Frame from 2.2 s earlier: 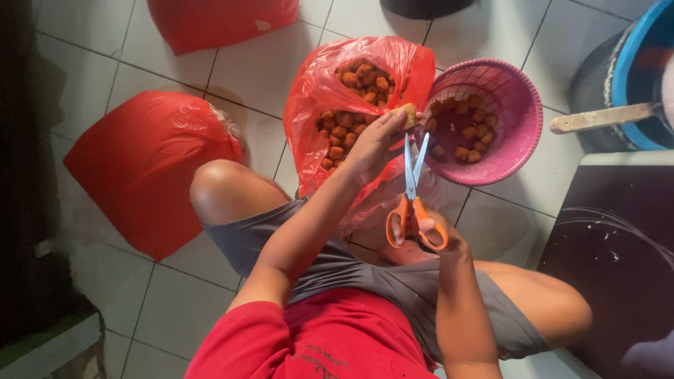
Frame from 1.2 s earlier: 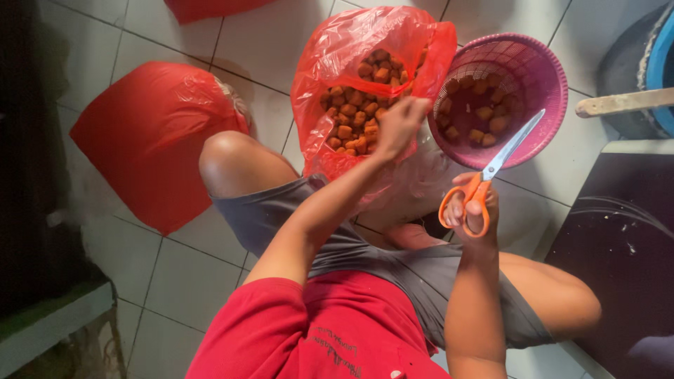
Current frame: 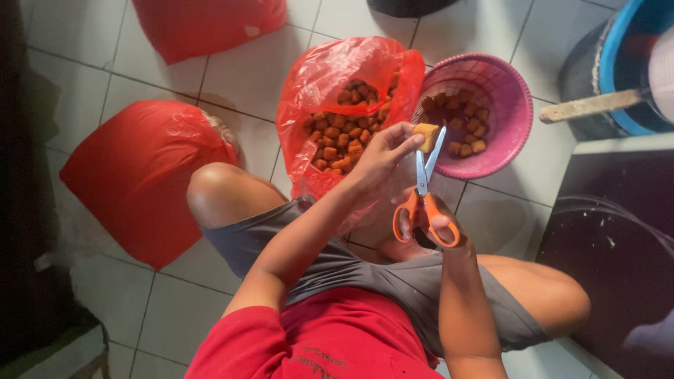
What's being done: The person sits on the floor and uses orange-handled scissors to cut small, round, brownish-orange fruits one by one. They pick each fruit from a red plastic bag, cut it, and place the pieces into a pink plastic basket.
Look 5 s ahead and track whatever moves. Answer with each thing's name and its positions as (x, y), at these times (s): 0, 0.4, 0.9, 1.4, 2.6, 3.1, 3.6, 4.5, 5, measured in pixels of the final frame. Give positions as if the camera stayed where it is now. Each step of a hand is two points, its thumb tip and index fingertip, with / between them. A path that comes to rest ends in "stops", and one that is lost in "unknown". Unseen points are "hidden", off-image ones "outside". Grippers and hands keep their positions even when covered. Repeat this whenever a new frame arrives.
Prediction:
orange-handled scissors: (422, 189) (447, 185) (461, 184) (444, 186) (426, 191) (468, 187) (445, 185) (413, 203) (455, 183)
small brownish-orange fruit: hidden hidden hidden hidden hidden hidden hidden (413, 152) (446, 133)
left hand: (421, 134)/(426, 134) (420, 131)/(425, 131) (365, 141)/(363, 129) (355, 154)/(352, 143) (425, 155)/(430, 152) (425, 135)/(426, 125) (346, 146)/(346, 138) (412, 151)/(418, 130) (454, 150)/(447, 122)
right hand: (443, 221)/(399, 199) (433, 215)/(420, 195) (461, 217)/(438, 193) (442, 219)/(421, 197) (413, 218)/(406, 203) (460, 222)/(442, 195) (442, 216)/(423, 194) (427, 234)/(390, 212) (446, 211)/(433, 192)

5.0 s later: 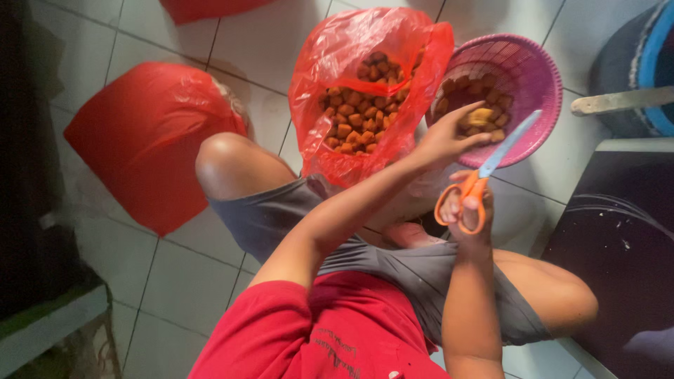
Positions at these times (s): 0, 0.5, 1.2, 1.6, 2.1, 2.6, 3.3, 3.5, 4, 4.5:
orange-handled scissors: (483, 173) (479, 174) (437, 183) (470, 171) (491, 166) (451, 152) (460, 148) (488, 156) (512, 164) (482, 157)
small brownish-orange fruit: hidden hidden (442, 108) (448, 126) hidden hidden hidden hidden hidden hidden
small brownish-orange fruit: hidden hidden hidden hidden hidden hidden (475, 101) (461, 97) hidden hidden
left hand: (486, 137)/(481, 105) (362, 121)/(362, 114) (435, 99)/(443, 88) (448, 124)/(448, 112) (356, 126)/(350, 113) (373, 125)/(376, 120) (467, 104)/(475, 102) (460, 93)/(460, 92) (391, 98)/(391, 100) (388, 125)/(385, 109)
right hand: (469, 201)/(457, 180) (473, 199)/(454, 179) (456, 224)/(404, 193) (456, 205)/(441, 182) (493, 203)/(465, 174) (460, 183)/(425, 163) (457, 181)/(436, 158) (473, 179)/(462, 161) (513, 197)/(486, 167) (484, 191)/(457, 164)

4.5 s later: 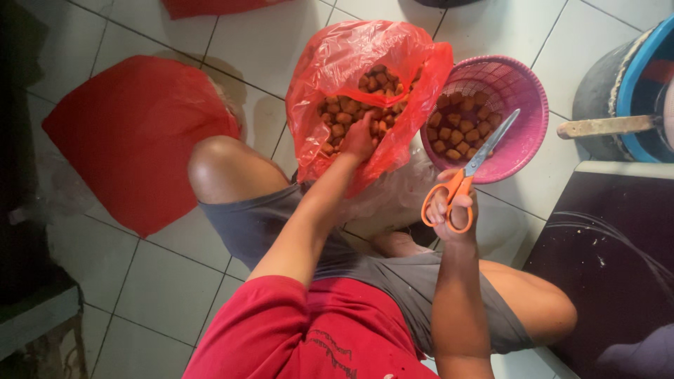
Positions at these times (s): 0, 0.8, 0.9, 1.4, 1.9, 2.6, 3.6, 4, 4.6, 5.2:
orange-handled scissors: (469, 171) (433, 181) (435, 182) (471, 178) (475, 176) (427, 185) (489, 176) (466, 173) (433, 192) (461, 178)
small brownish-orange fruit: hidden (441, 91) (448, 100) (443, 123) hidden hidden hidden hidden hidden hidden
left hand: (375, 136)/(373, 120) (435, 87)/(450, 76) (445, 96)/(458, 81) (450, 119)/(445, 102) (344, 130)/(344, 109) (429, 96)/(446, 94) (365, 151)/(369, 128) (352, 120)/(347, 119) (443, 105)/(457, 81) (449, 131)/(456, 105)
right hand: (471, 204)/(444, 177) (456, 217)/(400, 186) (458, 223)/(402, 190) (453, 200)/(446, 182) (474, 207)/(451, 182) (453, 226)/(395, 193) (496, 209)/(466, 178) (471, 205)/(442, 179) (455, 235)/(401, 200) (447, 208)/(433, 186)

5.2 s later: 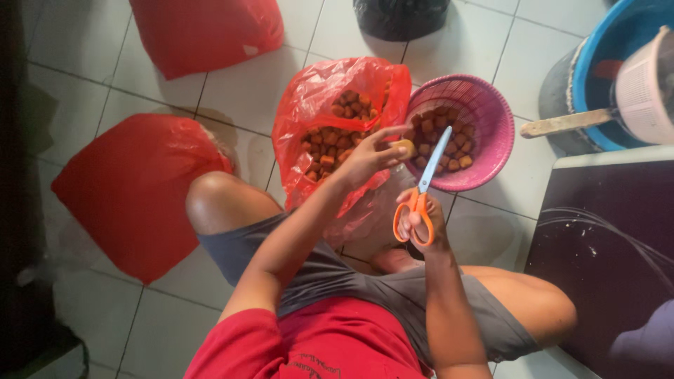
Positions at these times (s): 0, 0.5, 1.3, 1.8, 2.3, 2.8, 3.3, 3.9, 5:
orange-handled scissors: (422, 187) (423, 189) (303, 94) (147, 57) (126, 52) (363, 170) (380, 202) (415, 184) (419, 185)
small brownish-orange fruit: hidden hidden hidden (364, 156) (371, 162) (339, 117) (367, 118) (387, 136) (441, 185)
left hand: (404, 148)/(408, 126) (343, 136)/(341, 135) (360, 159)/(352, 156) (375, 157)/(370, 156) (381, 164)/(376, 158) (345, 106)/(352, 112) (366, 106)/(381, 97) (389, 139)/(391, 131) (348, 174)/(345, 163)
right hand: (415, 216)/(401, 200) (422, 219)/(401, 201) (278, 161)/(269, 109) (121, 148)/(128, 62) (94, 134)/(111, 54) (368, 214)/(337, 171) (409, 247)/(353, 204) (405, 218)/(392, 189) (417, 217)/(396, 189)

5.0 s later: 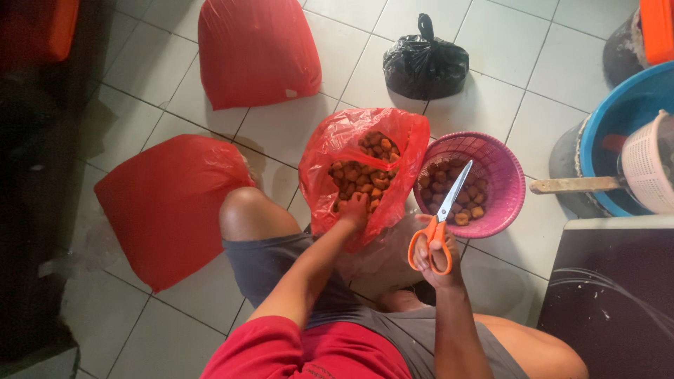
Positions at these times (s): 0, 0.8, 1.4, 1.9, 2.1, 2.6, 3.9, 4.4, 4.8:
orange-handled scissors: (441, 216) (428, 231) (452, 224) (464, 225) (453, 225) (448, 223) (419, 233) stops
small brownish-orange fruit: hidden (436, 150) (434, 183) hidden hidden hidden hidden hidden hidden
small brownish-orange fruit: hidden hidden hidden hidden hidden hidden (422, 168) (430, 189) (429, 185)
left hand: (369, 210)/(367, 200) (426, 142)/(440, 140) (434, 179)/(436, 169) (365, 200)/(351, 181) (359, 224)/(347, 186) (352, 213)/(340, 206) (417, 163)/(424, 172) (431, 191)/(431, 192) (428, 183)/(429, 187)
right hand: (438, 243)/(419, 218) (447, 268)/(399, 228) (443, 256)/(428, 227) (461, 258)/(440, 227) (451, 256)/(430, 227) (445, 254)/(424, 227) (435, 267)/(391, 235) (411, 262)/(399, 242) (415, 262)/(400, 241)

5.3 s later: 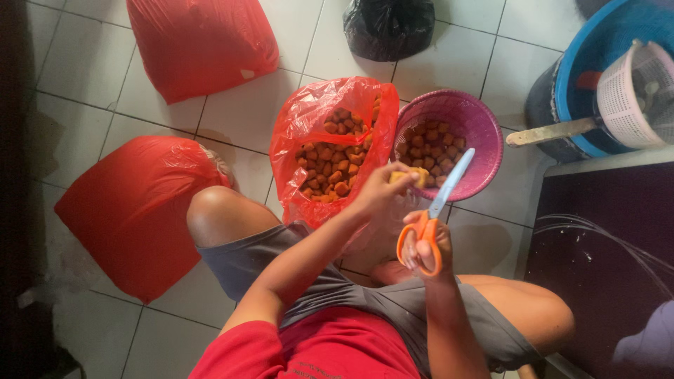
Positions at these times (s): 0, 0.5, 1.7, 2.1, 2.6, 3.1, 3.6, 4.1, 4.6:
orange-handled scissors: (434, 212) (425, 215) (439, 215) (429, 211) (410, 208) (403, 223) (446, 209) (465, 203) (415, 234)
small brownish-orange fruit: (417, 178) (414, 159) (421, 181) hidden hidden hidden hidden hidden hidden
small brownish-orange fruit: hidden hidden hidden hidden hidden (400, 158) (440, 170) (425, 187) (418, 168)
left hand: (416, 175)/(418, 175) (408, 146)/(429, 147) (347, 178)/(336, 162) (341, 191)/(330, 177) (351, 175)/(348, 173) (396, 161)/(408, 150) (439, 162)/(436, 150) (427, 186)/(431, 184) (423, 174)/(428, 173)
right hand: (427, 248)/(408, 220) (432, 254)/(402, 222) (444, 245)/(418, 221) (430, 243)/(406, 220) (416, 241)/(387, 217) (436, 255)/(374, 231) (422, 226)/(422, 215) (447, 211)/(441, 210) (437, 269)/(392, 248)

